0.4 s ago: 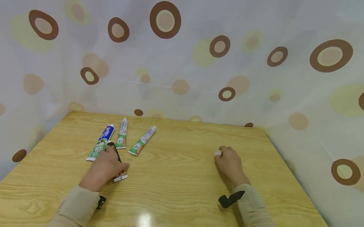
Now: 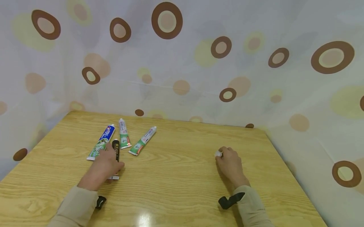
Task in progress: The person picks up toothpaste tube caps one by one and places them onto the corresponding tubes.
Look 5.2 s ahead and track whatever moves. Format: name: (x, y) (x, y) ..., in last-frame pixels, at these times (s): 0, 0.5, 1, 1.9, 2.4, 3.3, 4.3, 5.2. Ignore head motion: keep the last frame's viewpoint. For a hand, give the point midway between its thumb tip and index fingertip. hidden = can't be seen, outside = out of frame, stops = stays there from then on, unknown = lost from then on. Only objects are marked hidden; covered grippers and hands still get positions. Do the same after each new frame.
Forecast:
black toothpaste tube: (115, 158) (111, 155) (116, 145) (138, 141) (149, 139) (164, 145) (166, 148) (168, 149)
small white toothpaste cap: (218, 154) (219, 153) (218, 152) (216, 148) (210, 145) (192, 145) (190, 148) (192, 150)
left hand: (121, 152) (118, 148) (126, 142) (149, 140) (159, 140) (169, 145) (172, 148) (173, 148)
right hand: (221, 152) (221, 151) (220, 150) (216, 145) (211, 143) (196, 143) stops

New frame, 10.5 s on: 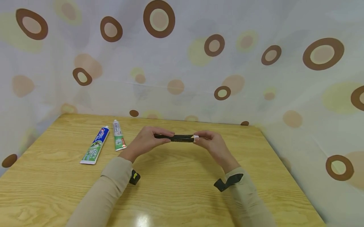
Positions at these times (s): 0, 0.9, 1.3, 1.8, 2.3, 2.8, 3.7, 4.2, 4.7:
black toothpaste tube: (175, 137) (177, 140) (177, 141) (174, 146) stops
white and green toothpaste tube: (142, 136) (142, 136) (142, 136) (142, 136) (142, 136) (136, 145) (143, 146) (140, 143) (140, 141)
small white toothpaste cap: hidden hidden hidden hidden (220, 160) (220, 160) (219, 159) (221, 155) (217, 151)
left hand: (177, 137) (179, 139) (177, 141) (172, 137) (155, 135) (150, 139) (149, 139) (148, 134) (150, 132)
right hand: (198, 135) (196, 137) (195, 139) (202, 137) (216, 136) (220, 148) (221, 156) (221, 152) (216, 146)

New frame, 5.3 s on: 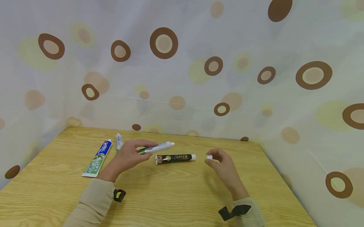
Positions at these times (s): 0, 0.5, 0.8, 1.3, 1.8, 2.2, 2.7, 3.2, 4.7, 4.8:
white and green toothpaste tube: (155, 149) (164, 151) (167, 157) (173, 160) (173, 159) (173, 159) (170, 160) (170, 160) (173, 161) (173, 161)
small white toothpaste cap: (209, 157) (201, 156) (197, 158) (193, 160) (195, 159) (194, 159) (193, 160) (194, 159) (196, 161) (196, 161)
left hand: (160, 148) (169, 153) (171, 159) (175, 161) (175, 160) (175, 159) (173, 160) (173, 160) (176, 161) (177, 162)
right hand: (209, 155) (203, 153) (199, 154) (196, 156) (197, 154) stops

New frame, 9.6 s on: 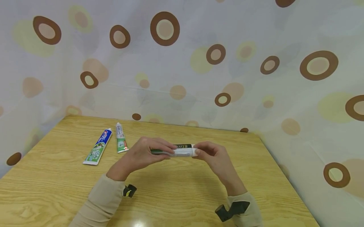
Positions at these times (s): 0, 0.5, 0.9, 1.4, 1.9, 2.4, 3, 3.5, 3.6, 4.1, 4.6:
white and green toothpaste tube: (173, 153) (174, 153) (173, 155) (172, 158) (174, 158) (173, 163) stops
small white toothpaste cap: (195, 152) (194, 153) (191, 155) (189, 158) (190, 158) (192, 163) stops
left hand: (176, 155) (176, 156) (175, 158) (174, 159) (175, 159) (171, 159) (162, 148) (143, 136) (142, 137) (140, 150) (138, 154)
right hand: (198, 148) (197, 149) (195, 151) (193, 153) (194, 155) (197, 155) (206, 149) (226, 145) (229, 146) (227, 155) (225, 158)

